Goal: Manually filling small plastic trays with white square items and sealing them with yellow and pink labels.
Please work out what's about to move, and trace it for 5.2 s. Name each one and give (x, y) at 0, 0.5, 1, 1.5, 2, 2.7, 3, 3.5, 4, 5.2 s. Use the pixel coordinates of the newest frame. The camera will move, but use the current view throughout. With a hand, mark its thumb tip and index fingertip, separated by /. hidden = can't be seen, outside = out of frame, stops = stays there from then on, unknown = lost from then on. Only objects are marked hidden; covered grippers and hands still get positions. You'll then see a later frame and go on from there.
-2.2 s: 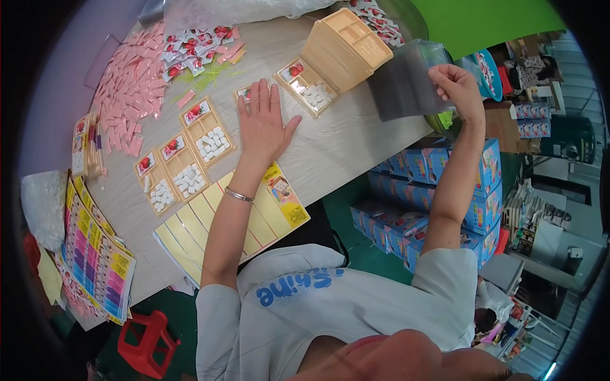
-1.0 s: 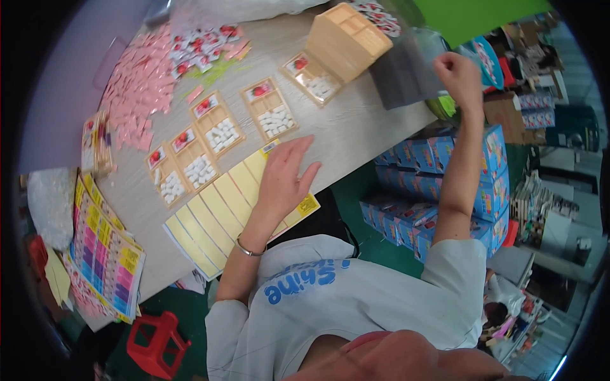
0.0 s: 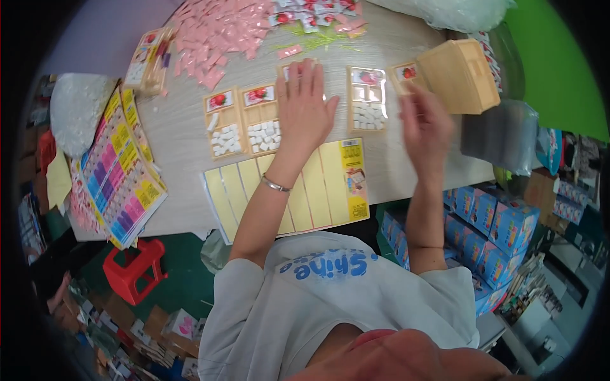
tan candy tray with strawberry packet: (261, 118) (261, 118) (261, 118) (254, 133) (262, 109) (269, 124) stops
clear plastic lid: (299, 88) (314, 107) stops
clear plastic lid: hidden (516, 125) (511, 169) (252, 131) (262, 109) (269, 124) stops
long white candy piece: (213, 122) (213, 122) (213, 122) (213, 122) (213, 122) (207, 132) (205, 136) (209, 157) (239, 183) (221, 180)
left hand: (337, 97)/(322, 66) (356, 109)/(335, 71) (346, 208)/(338, 169) (229, 151)/(209, 131) (291, 124)/(268, 95) (201, 158)/(190, 141) (189, 163)/(184, 155) (186, 185)/(183, 177) (211, 213)/(201, 208) (195, 205)/(197, 201)
right hand: (413, 98)/(416, 85) (527, 130)/(524, 130) (513, 197)/(509, 197) (254, 147)/(262, 139) (536, 131)/(543, 126) (525, 153)/(522, 151) (521, 153)/(518, 152) (525, 153)/(531, 152) (229, 220)/(211, 207) (214, 202)/(212, 195)

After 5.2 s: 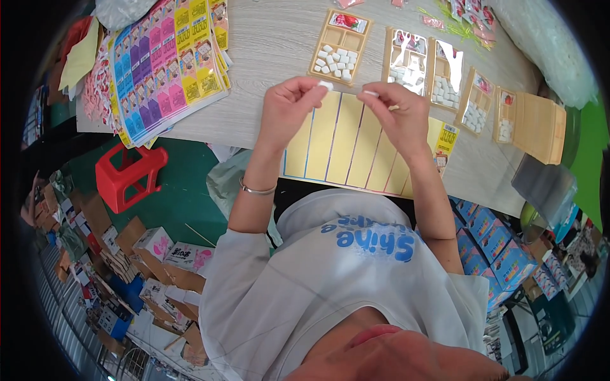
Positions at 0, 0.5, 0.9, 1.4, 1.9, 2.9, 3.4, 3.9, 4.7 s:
long white candy piece: (326, 86) (329, 69) (324, 64) hidden hidden hidden hidden hidden hidden
left hand: (324, 90)/(325, 88) (329, 74)/(325, 66) (318, 71)/(316, 62) (320, 54)/(318, 48) (321, 72)/(319, 68) (318, 74)/(314, 69) (337, 65)/(336, 54) (343, 56)/(338, 49) (314, 76)/(311, 70)
right hand: (360, 98)/(362, 90) (338, 53)/(338, 44) (349, 58)/(345, 51) (349, 68)/(351, 63) (333, 53)/(335, 47) (330, 53)/(329, 45) (356, 55)/(353, 44) (361, 60)/(361, 50) (347, 81)/(346, 74)

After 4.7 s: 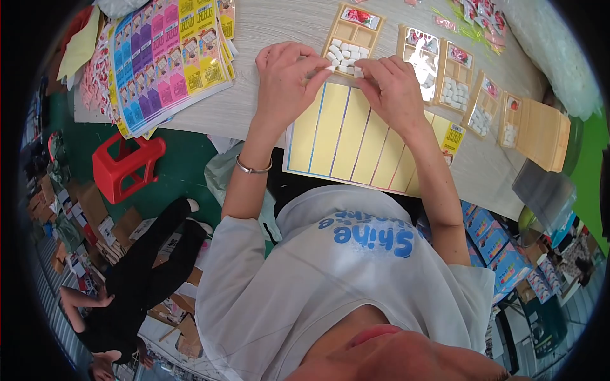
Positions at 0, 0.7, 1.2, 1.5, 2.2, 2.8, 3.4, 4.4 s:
clear plastic lid: hidden hidden hidden hidden (566, 181) (572, 190) (603, 218) (349, 46)
left hand: (327, 72)/(324, 65) (328, 66)/(327, 56) (351, 98)/(343, 51) (379, 101)/(375, 44) (439, 81)/(446, 32) (481, 172)/(483, 121) (453, 174)/(469, 146) (343, 47)/(324, 27)
right hand: (361, 79)/(360, 72) (364, 79)/(364, 74) (370, 75)/(371, 50) (402, 89)/(417, 53) (576, 200)/(577, 198) (577, 210)/(575, 208) (594, 252)/(590, 243) (377, 51)/(389, 49)

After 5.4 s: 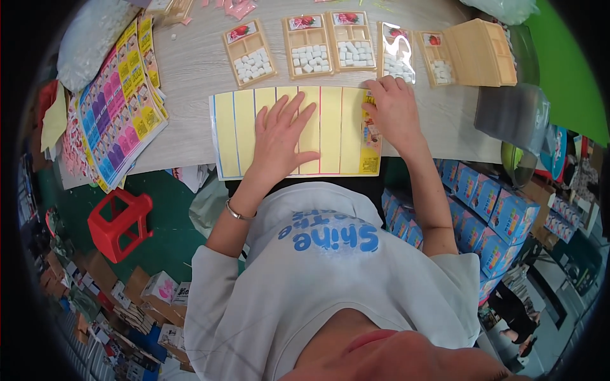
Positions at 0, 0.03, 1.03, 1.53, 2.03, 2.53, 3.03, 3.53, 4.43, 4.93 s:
tan candy tray with strawberry packet: (249, 54) (249, 54) (249, 54) (249, 54) (249, 54) (249, 54) (249, 54) (238, 64) (270, 88) (285, 129)
clear plastic lid: (249, 54) (249, 54) (249, 54) (249, 54) (249, 54) (249, 54) (249, 54) (242, 65) (275, 88) (288, 128)
yellow printed label strip: (370, 133) (370, 133) (378, 146) (377, 195) (242, 62) (240, 53) (241, 47) (235, 55) (279, 94) (290, 135)
left hand: (319, 145)/(316, 108) (322, 143)/(321, 108) (371, 102)/(366, 102) (368, 176)/(381, 121) (209, 74)/(211, 80) (211, 60)/(206, 66) (218, 56)/(206, 63) (216, 57)/(199, 59) (221, 112)/(200, 99) (256, 140)/(258, 116)
right hand: (369, 101)/(368, 86) (371, 102)/(370, 89) (398, 130)/(399, 125) (436, 186)/(457, 175) (250, 52)/(258, 27) (240, 43)/(249, 21) (236, 40)/(248, 14) (234, 48)/(243, 24) (252, 104)/(258, 93) (293, 125)/(287, 117)

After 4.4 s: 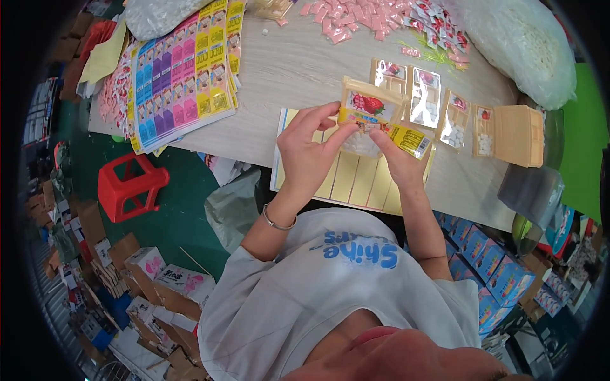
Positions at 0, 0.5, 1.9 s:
tan candy tray with strawberry packet: (367, 119) (367, 157) hidden
clear plastic lid: (367, 119) (367, 157) hidden
yellow printed label strip: (374, 127) (377, 164) hidden
left hand: (347, 127)/(333, 108) (367, 161)/(373, 143) (324, 140)/(351, 119)
right hand: (371, 131)/(376, 124) (401, 161)/(397, 153) (342, 148)/(347, 117)

